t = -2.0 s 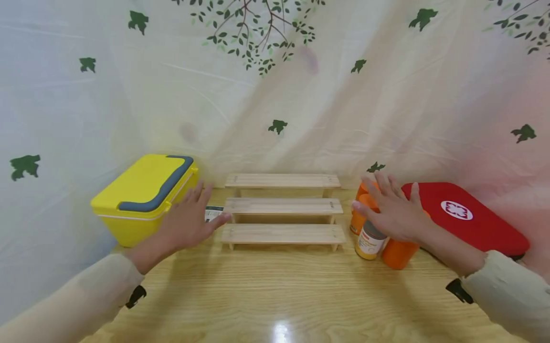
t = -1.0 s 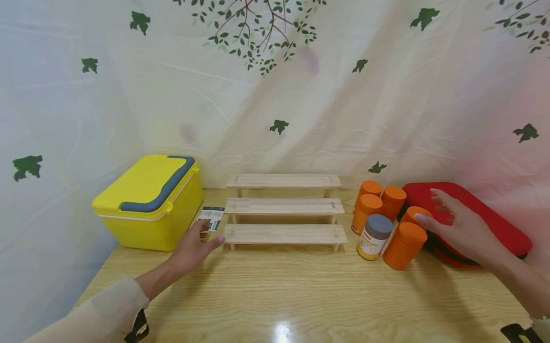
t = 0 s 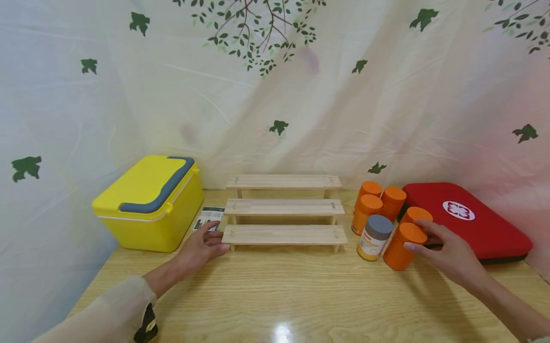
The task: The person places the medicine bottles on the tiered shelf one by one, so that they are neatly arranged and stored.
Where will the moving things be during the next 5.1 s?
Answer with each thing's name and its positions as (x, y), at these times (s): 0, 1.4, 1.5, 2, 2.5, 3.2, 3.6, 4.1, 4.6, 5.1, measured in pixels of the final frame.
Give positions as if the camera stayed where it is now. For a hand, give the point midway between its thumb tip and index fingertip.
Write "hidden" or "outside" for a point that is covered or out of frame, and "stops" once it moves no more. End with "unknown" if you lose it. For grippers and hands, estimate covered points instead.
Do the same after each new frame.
plain orange bottle: (404, 247) (413, 242) (419, 238) (428, 203) (374, 177) (303, 160) (276, 153) (257, 155) (256, 163) (255, 163)
right hand: (411, 234) (420, 230) (425, 226) (437, 193) (378, 162) (305, 144) (277, 138) (256, 141) (254, 148) (251, 151)

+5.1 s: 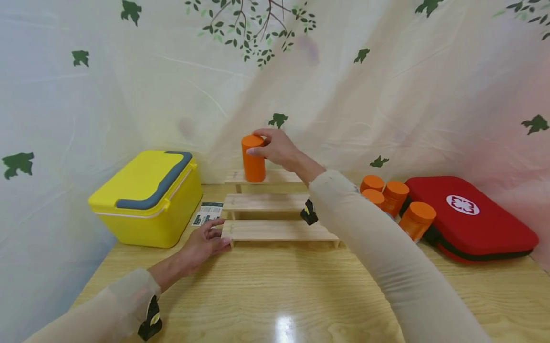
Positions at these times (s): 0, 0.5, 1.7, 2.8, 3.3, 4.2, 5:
gray-capped bottle with white and yellow label: (375, 237) (375, 237) (375, 237) (376, 234) (376, 233) (376, 233) (369, 203)
right hand: (249, 145) (255, 138) (370, 186) (386, 222) (383, 221) (382, 220) (376, 189)

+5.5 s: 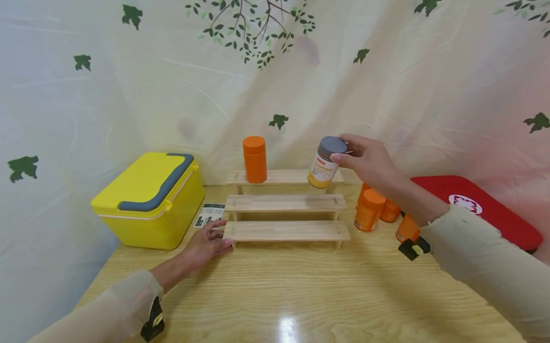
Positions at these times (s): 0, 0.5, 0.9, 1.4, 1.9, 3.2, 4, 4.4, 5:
gray-capped bottle with white and yellow label: (327, 162) (296, 155) (289, 156) stops
right hand: (333, 148) (298, 141) (289, 143) (290, 143) (307, 134) (425, 190) (423, 212) stops

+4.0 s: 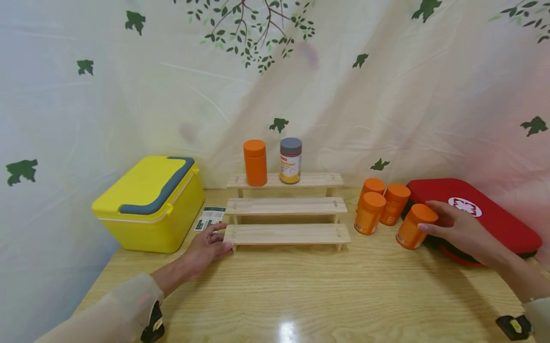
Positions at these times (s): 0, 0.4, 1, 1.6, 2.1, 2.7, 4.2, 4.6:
orange bottle with shiny label: (416, 227) (416, 226) (416, 227) (433, 207) (422, 170) (356, 153) (325, 162) (325, 161)
right hand: (423, 214) (421, 213) (420, 214) (441, 197) (432, 155) (361, 137) (330, 142) (359, 142)

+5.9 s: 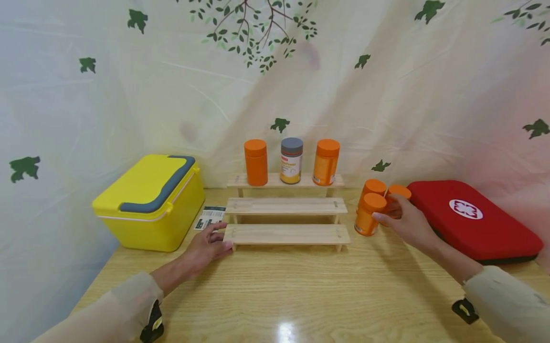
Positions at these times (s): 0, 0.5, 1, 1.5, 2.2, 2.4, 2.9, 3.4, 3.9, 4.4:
orange labeled bottle: (370, 214) (370, 215) (370, 214) (376, 217) (366, 194) (349, 190) (297, 184) (269, 182) (260, 186) (260, 189)
right hand: (381, 205) (375, 203) (375, 203) (381, 204) (370, 181) (352, 177) (299, 170) (269, 170) (257, 173) (258, 177)

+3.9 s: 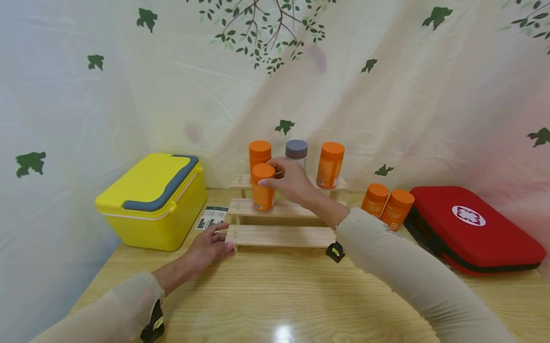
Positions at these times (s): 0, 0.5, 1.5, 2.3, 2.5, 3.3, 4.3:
right hand: (262, 174) (263, 178) (291, 184) (386, 200) (398, 193) (404, 189) (396, 197)

